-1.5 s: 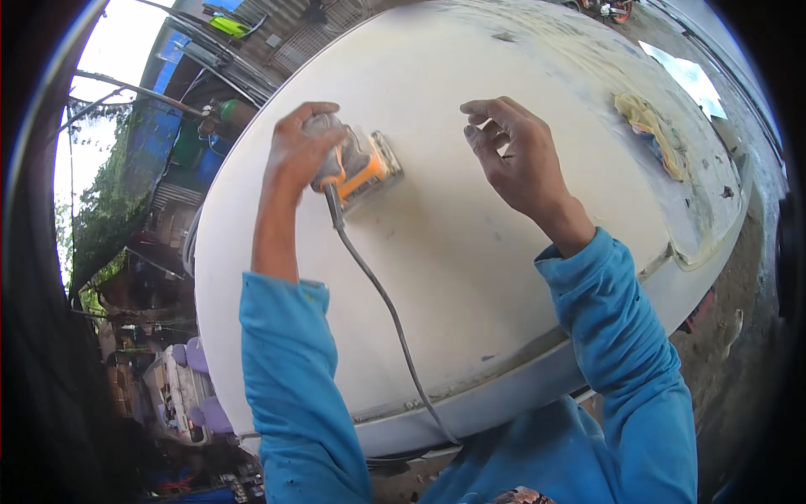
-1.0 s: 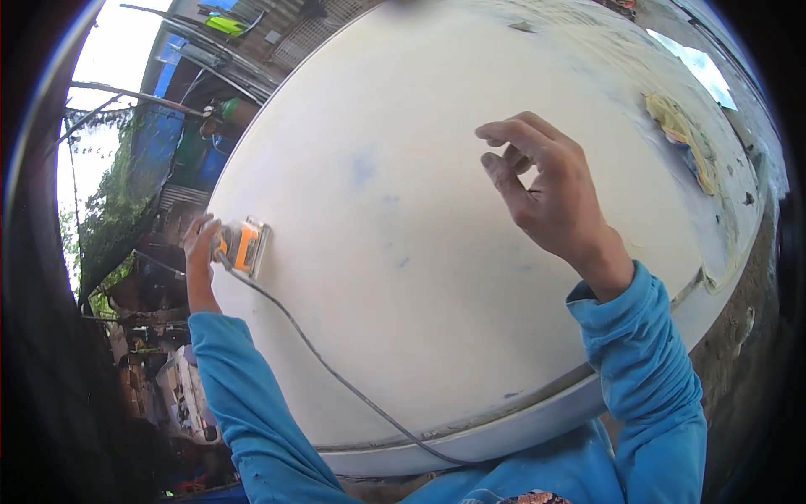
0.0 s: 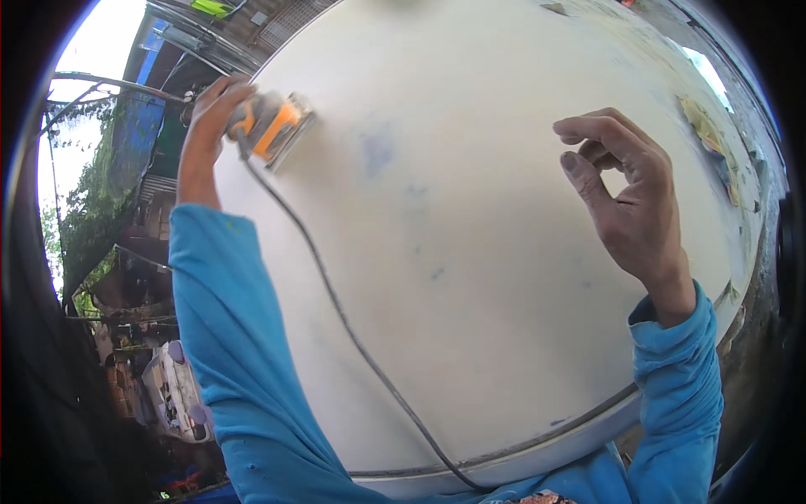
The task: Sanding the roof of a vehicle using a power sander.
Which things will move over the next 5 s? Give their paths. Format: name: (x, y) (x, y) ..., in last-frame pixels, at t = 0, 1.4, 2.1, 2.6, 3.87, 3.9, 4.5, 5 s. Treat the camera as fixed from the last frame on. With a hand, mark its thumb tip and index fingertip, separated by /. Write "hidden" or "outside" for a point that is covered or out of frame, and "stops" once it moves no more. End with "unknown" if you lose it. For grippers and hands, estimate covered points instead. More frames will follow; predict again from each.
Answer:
orange and gray corded power sander: (270, 125) (245, 139) (210, 211) (214, 204) (237, 203) (236, 203) (209, 273) (221, 249)
left hand: (250, 88)/(249, 80) (224, 107)/(225, 100) (184, 184)/(186, 176) (191, 177)/(191, 171) (212, 174)/(210, 164) (211, 176)/(209, 166) (181, 249)/(178, 239) (191, 222)/(189, 215)
right hand: (570, 157)/(565, 135) (576, 163)/(566, 140) (567, 166)/(557, 143) (582, 164)/(573, 142) (568, 188)/(568, 165) (568, 187)/(568, 165) (577, 148)/(568, 130) (560, 216)/(560, 196)

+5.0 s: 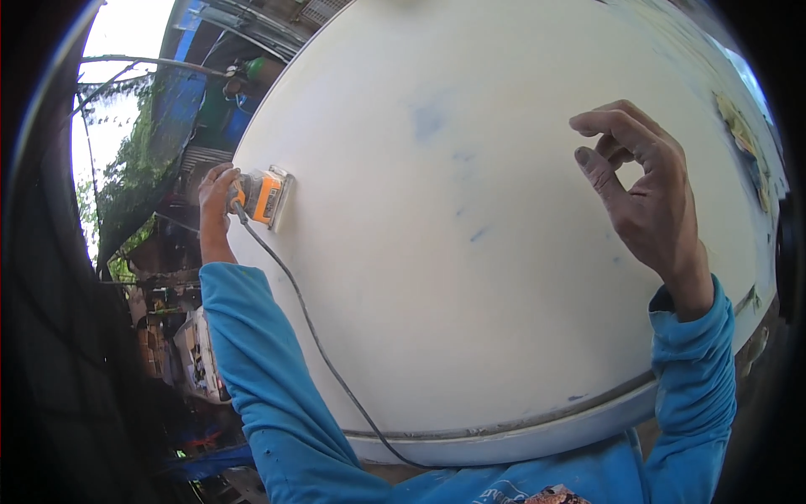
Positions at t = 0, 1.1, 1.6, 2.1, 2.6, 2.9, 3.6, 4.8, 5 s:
orange and gray corded power sander: (259, 198) (258, 224) (260, 180) (278, 245) (325, 370) (283, 223) (278, 103) (327, 197) (309, 120)
left hand: (231, 171)/(230, 165) (230, 202)/(227, 187) (239, 153)/(239, 143) (250, 231)/(245, 210) (298, 379)/(285, 349) (249, 209)/(243, 179) (257, 74)/(258, 66) (288, 176)/(282, 140) (283, 85)/(280, 72)
right hand: (582, 150)/(580, 130) (577, 118)/(573, 101) (566, 266)/(562, 245) (551, 208)/(551, 185) (545, 181)/(544, 157) (572, 84)/(569, 59) (579, 89)/(575, 61) (576, 93)/(577, 68) (579, 96)/(579, 72)

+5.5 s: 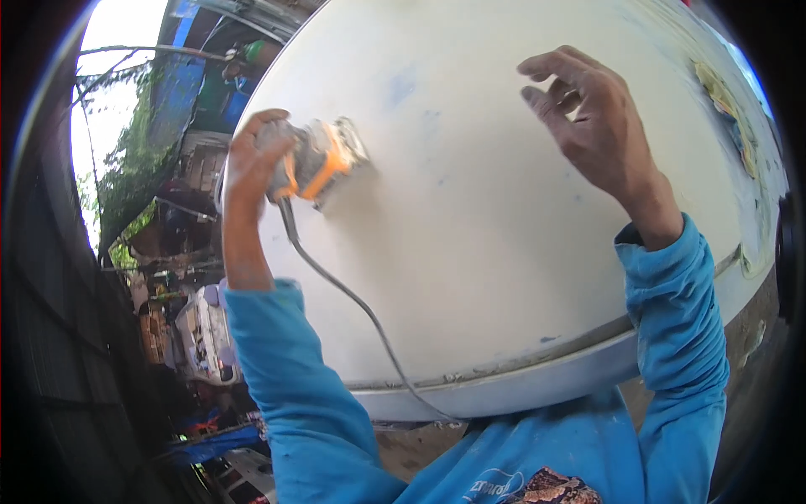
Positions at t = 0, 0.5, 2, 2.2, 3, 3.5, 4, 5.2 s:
orange and gray corded power sander: (315, 160) (285, 348) (306, 298) (281, 324) (563, 230) (307, 314) (296, 340) (307, 293)
left hand: (287, 143)/(285, 120) (266, 357)/(254, 333) (296, 301)/(278, 276) (263, 316)/(246, 298) (597, 211)/(584, 141) (298, 300)/(281, 274) (287, 327)/(271, 305) (307, 274)/(288, 247)
right hand: (533, 91)/(533, 72) (530, 86)/(522, 67) (284, 279)/(268, 258) (250, 303)/(240, 291) (620, 181)/(566, 123) (297, 299)/(294, 277) (286, 322)/(279, 300) (304, 288)/(299, 264)

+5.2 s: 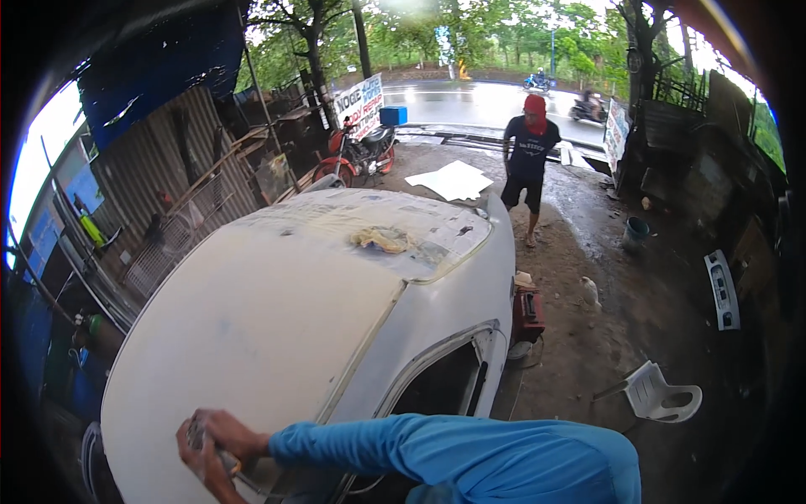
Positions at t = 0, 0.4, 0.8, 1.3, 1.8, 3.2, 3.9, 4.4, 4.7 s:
orange and gray corded power sander: (212, 451) outside (207, 451) (308, 309) (224, 311) (199, 289) (138, 482) (134, 385) (179, 310)
left hand: (207, 434)/(190, 420) outside (193, 434)/(178, 427) (220, 412)/(202, 395) (184, 502)/(170, 495) (186, 494)/(169, 487) (187, 498)/(173, 488) outside/(171, 502) outside/(172, 503)
right hand: (208, 445)/(200, 427) outside (205, 466)/(188, 429) (289, 293)/(293, 265) (202, 301)/(202, 281) (177, 280)/(177, 274) (127, 484)/(111, 474) (121, 382)/(114, 371) (165, 307)/(160, 291)

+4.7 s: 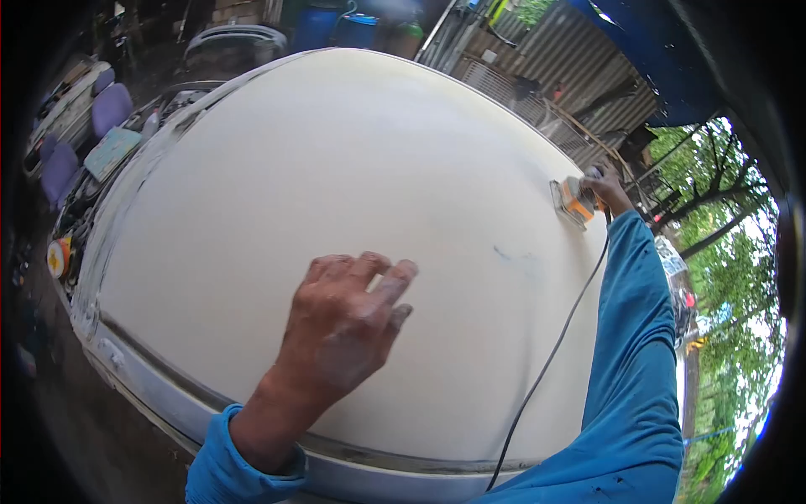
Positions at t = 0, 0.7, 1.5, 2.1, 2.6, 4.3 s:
orange and gray corded power sander: (577, 198) (556, 195) (561, 198) (586, 230) (518, 168) (614, 265)
left hand: (396, 311)/(409, 271) (414, 303)/(427, 265) (380, 297)/(392, 257) (399, 301)/(413, 262) (374, 296)/(388, 255) (368, 238)/(375, 218)
right hand: (582, 182)/(588, 167) (561, 180)/(568, 160) (566, 182)/(574, 162) (593, 216)/(602, 197) (525, 154)/(531, 130) (539, 180)/(541, 161)

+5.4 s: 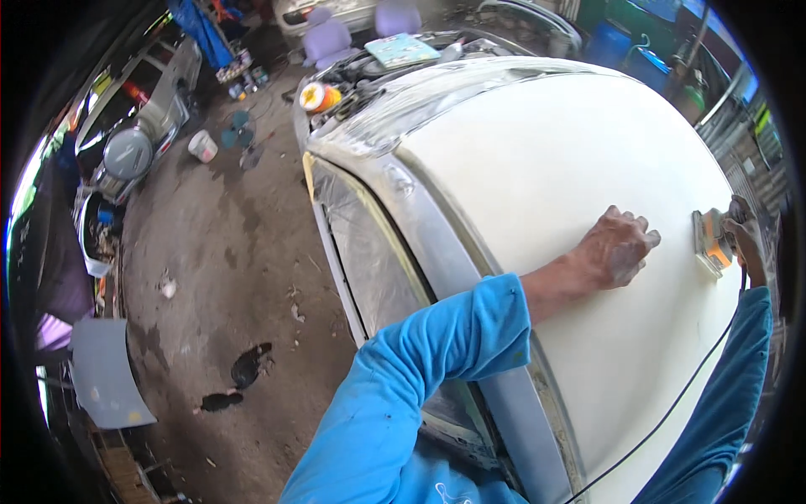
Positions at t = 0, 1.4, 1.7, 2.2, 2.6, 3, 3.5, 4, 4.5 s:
orange and gray corded power sander: (718, 238) hidden (684, 486) (686, 314) (629, 183) (676, 262) (692, 463) (684, 412) (647, 269)
left hand: (633, 261)/(642, 249) (595, 163)/(606, 152) (612, 197)/(622, 180) (647, 221)/(654, 197) (660, 216)/(654, 173) (642, 193)/(630, 160) (631, 195)/(626, 168) (643, 203)/(638, 175) (630, 188)/(622, 160)

